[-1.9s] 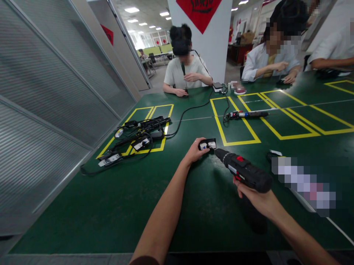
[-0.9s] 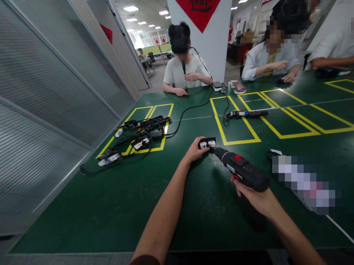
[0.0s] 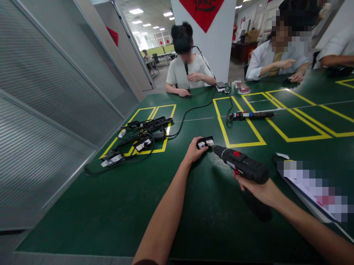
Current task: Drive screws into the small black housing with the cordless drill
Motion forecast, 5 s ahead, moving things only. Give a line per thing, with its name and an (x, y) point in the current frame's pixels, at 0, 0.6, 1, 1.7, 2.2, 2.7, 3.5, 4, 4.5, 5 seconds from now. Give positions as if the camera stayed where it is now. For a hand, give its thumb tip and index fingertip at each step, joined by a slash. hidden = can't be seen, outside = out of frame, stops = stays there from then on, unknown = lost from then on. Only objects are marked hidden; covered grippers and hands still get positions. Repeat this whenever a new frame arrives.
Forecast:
right hand: (237, 178)/(235, 179) (237, 179)/(237, 185) (235, 180)/(243, 191) (237, 178)/(234, 179) (236, 178)/(234, 180) (236, 179)/(242, 191) (236, 179)/(233, 179) stops

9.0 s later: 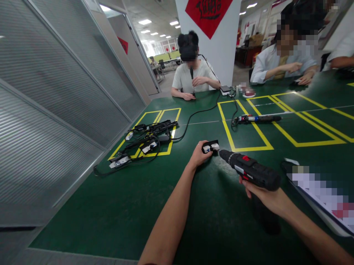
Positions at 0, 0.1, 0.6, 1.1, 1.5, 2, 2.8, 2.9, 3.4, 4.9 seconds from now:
right hand: (244, 181)/(242, 183) (244, 182)/(241, 183) (243, 181)/(244, 189) (244, 182)/(240, 182) (244, 182)/(240, 181) (244, 182)/(240, 183) (242, 184)/(249, 197) (241, 184)/(245, 193) (244, 182)/(240, 183) (243, 183)/(241, 185)

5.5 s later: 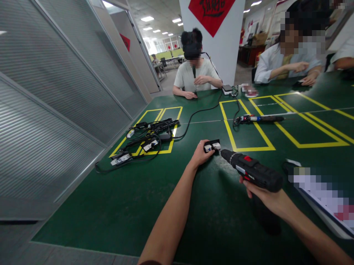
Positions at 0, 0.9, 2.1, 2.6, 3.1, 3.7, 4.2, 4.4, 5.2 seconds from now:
right hand: (245, 182)/(241, 182) (244, 183)/(244, 189) (244, 183)/(247, 193) (245, 183)/(242, 184) stops

